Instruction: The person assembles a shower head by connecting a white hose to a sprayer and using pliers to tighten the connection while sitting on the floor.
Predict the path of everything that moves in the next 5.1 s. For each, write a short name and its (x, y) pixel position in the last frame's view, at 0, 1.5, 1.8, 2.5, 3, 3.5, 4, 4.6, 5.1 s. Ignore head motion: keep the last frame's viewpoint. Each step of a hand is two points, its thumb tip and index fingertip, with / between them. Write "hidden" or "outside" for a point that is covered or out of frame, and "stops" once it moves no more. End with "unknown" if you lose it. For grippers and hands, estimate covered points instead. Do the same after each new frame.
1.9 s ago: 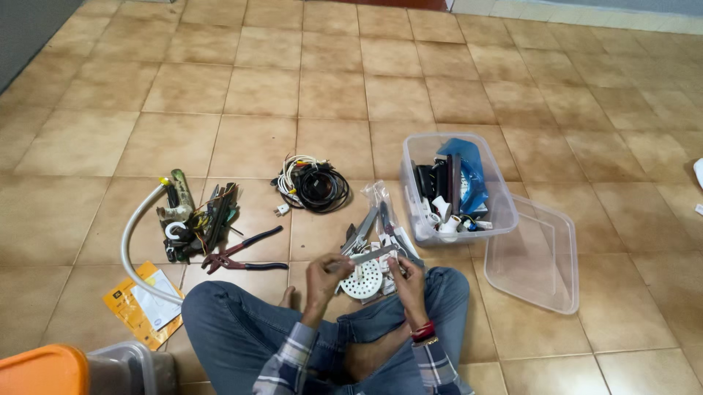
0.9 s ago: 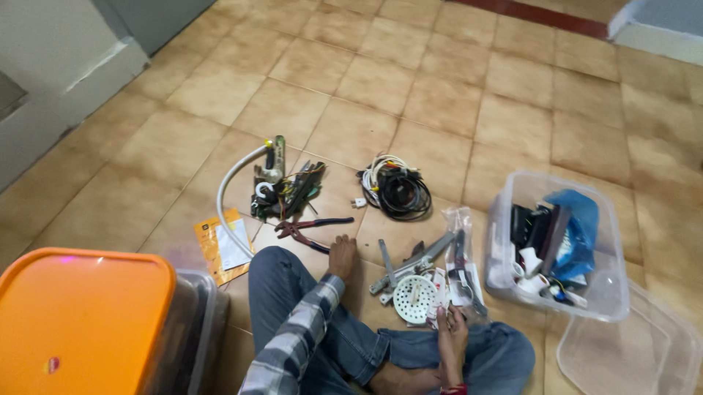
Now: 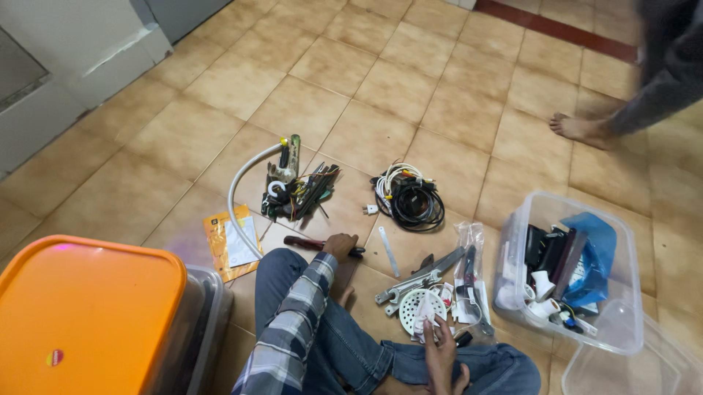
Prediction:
red pliers with dark handles: (316, 245) (309, 317) (288, 309) (266, 318) (268, 316) (268, 315) (267, 322) (274, 310) (268, 314)
small white wiping cloth: (429, 317) (328, 304) (308, 298) (286, 299) (285, 299) (284, 293) (273, 291) (284, 288) (283, 298)
left hand: (353, 252)/(355, 240) (317, 307)/(329, 296) (298, 291)/(313, 284) (274, 299)/(294, 281) (272, 295)/(294, 285) (275, 296)/(292, 282) (283, 320)/(280, 278) (265, 295)/(270, 271) (256, 290)/(256, 278)
right hand: (426, 322)/(432, 314) (327, 305)/(329, 295) (316, 299)/(315, 287) (294, 298)/(294, 289) (293, 296)/(292, 289) (290, 293)/(289, 285) (278, 297)/(282, 283) (288, 312)/(287, 305) (286, 320)/(282, 314)

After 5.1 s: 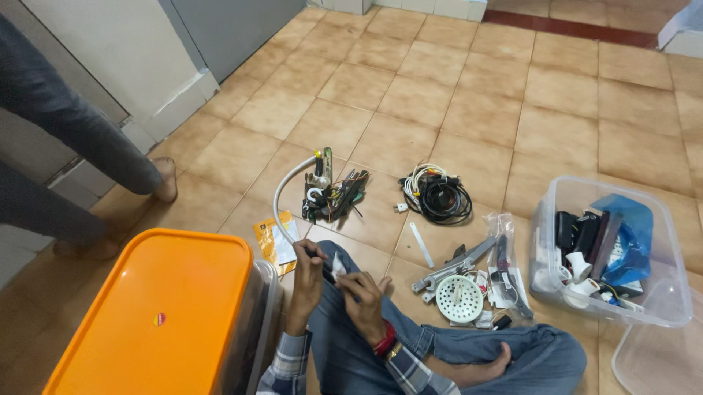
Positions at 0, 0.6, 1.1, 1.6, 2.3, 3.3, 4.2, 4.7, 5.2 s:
red pliers with dark handles: (328, 272) (326, 287) (327, 292) (332, 291) (357, 309) (448, 265) (427, 250) (426, 258) (442, 276)
small white wiping cloth: (338, 267) (343, 279) (338, 282) (350, 291) (372, 280) (425, 260) (442, 274) (433, 256) (461, 267)
left hand: (317, 254)/(316, 249) (286, 258)/(295, 262) (297, 268)/(298, 278) (307, 265)/(308, 259) (336, 299)/(325, 297) (398, 279)/(390, 284) (432, 308)/(423, 293) (422, 310)/(411, 300) (431, 331)/(428, 307)
right hand: (342, 285)/(338, 279) (357, 286)/(353, 282) (347, 287)/(345, 281) (359, 298)/(357, 292) (383, 283)/(384, 273) (415, 279)/(416, 269) (442, 287)/(446, 282) (439, 277)/(437, 267) (453, 283)/(458, 277)

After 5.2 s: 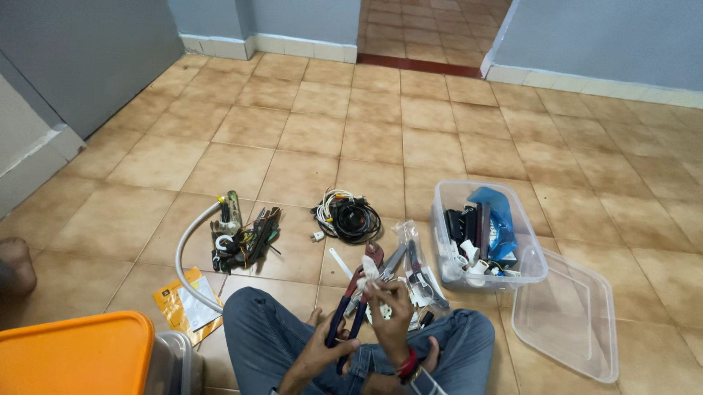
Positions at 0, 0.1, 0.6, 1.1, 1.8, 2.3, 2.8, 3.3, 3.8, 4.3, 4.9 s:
red pliers with dark handles: (356, 289) (355, 286) (355, 298) (358, 301) (366, 288) (362, 283) (363, 277) (351, 275) (340, 267) (346, 271) (339, 284)
small white wiping cloth: (369, 275) (369, 277) (371, 267) (380, 270) (382, 279) (379, 291) (379, 292) (368, 281) (364, 286) (367, 301) (385, 284)
left hand: (357, 344)/(351, 323) (358, 344)/(351, 321) (351, 335)/(336, 323) (342, 333)/(332, 324) (363, 342)/(349, 331) (363, 343)/(351, 324) (355, 318)/(356, 319) (357, 303)/(359, 297) (357, 299)/(352, 291) (362, 299)/(355, 285) (348, 280)/(348, 280)
right hand: (366, 291)/(369, 285) (365, 297)/(367, 290) (364, 287)/(359, 278) (374, 273)/(374, 266) (375, 294)/(373, 288) (379, 287)/(377, 290) (373, 293)/(365, 291) (368, 288)/(372, 277) (366, 295)/(366, 283) (372, 307)/(374, 295) (396, 293)/(388, 276)

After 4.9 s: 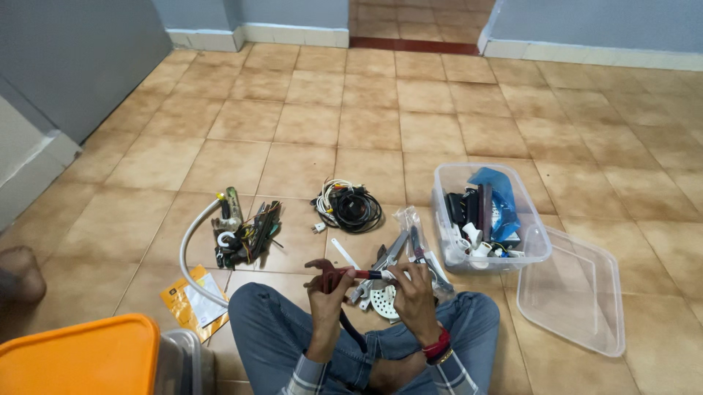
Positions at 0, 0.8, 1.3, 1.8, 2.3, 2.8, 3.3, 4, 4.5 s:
red pliers with dark handles: (342, 276) (332, 276) (326, 276) (320, 274) (326, 269) (336, 268) (343, 266) (331, 273) (315, 267)
small white wiping cloth: (388, 274) (388, 265) (381, 276) (382, 281) (355, 296) (369, 290) (385, 275) (359, 284) (368, 289)
left hand: (351, 271)/(351, 271) (340, 270)/(339, 268) (332, 270)/(330, 267) (324, 265)/(322, 263) (331, 260)/(326, 259) (336, 257)/(334, 259) (350, 263)/(348, 257) (341, 268)/(344, 260) (324, 262)/(327, 260)
right hand: (400, 283)/(391, 266) (399, 277)/(385, 258) (389, 282)/(386, 272) (389, 287)/(388, 275) (361, 311)/(362, 293) (387, 298)/(384, 280) (390, 286)/(393, 269) (364, 288)/(366, 282) (375, 298)/(372, 292)

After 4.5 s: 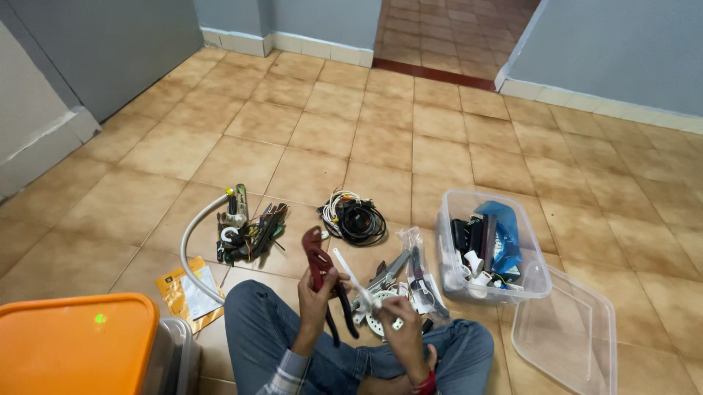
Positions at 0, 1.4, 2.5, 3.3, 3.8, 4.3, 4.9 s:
red pliers with dark handles: (325, 272) (342, 268) (356, 279) stops
white flexible hose: (183, 242) (183, 242) (183, 242) (165, 220) (257, 205) (327, 228) (296, 254)
small white wiping cloth: (371, 302) (410, 280) (376, 283) (352, 291) (330, 247) (339, 288) (343, 292)
left hand: (332, 269)/(335, 268) (350, 267)/(345, 265) (296, 231)/(300, 230) (188, 248)/(180, 254) (258, 249)/(244, 234) (311, 277)/(300, 254) (326, 283)/(335, 275)
right hand: (378, 312)/(375, 305) (407, 278)/(412, 276) (383, 282)/(385, 281) (358, 287)/(359, 282) (339, 261)/(340, 246) (348, 298)/(347, 285) (343, 315)/(349, 298)

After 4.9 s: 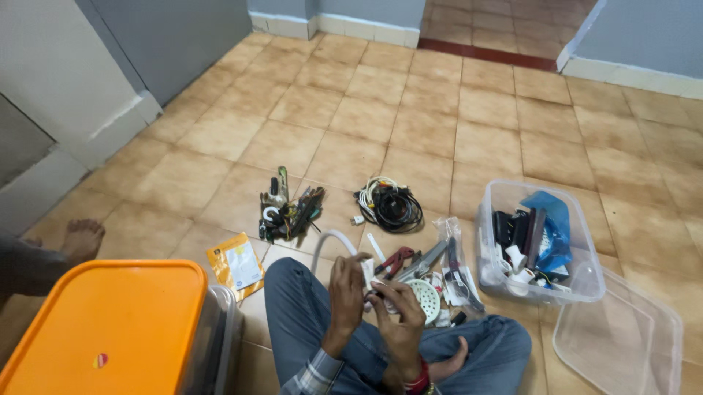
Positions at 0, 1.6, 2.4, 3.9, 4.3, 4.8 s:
white flexible hose: (330, 235) (330, 237) (321, 263) (328, 276) (326, 271) (338, 269)
small white wiping cloth: (371, 274) (316, 215) (328, 254) (338, 270) (334, 268) (336, 261)
left hand: (356, 264)/(366, 257) (319, 253)/(332, 229) (325, 264)/(321, 247) (324, 281)/(324, 259) stops
right hand: (370, 297)/(377, 280) (328, 245)/(333, 233) (332, 256)/(331, 243) (345, 273)/(339, 258) (340, 272)/(335, 256) (345, 264)/(338, 252)

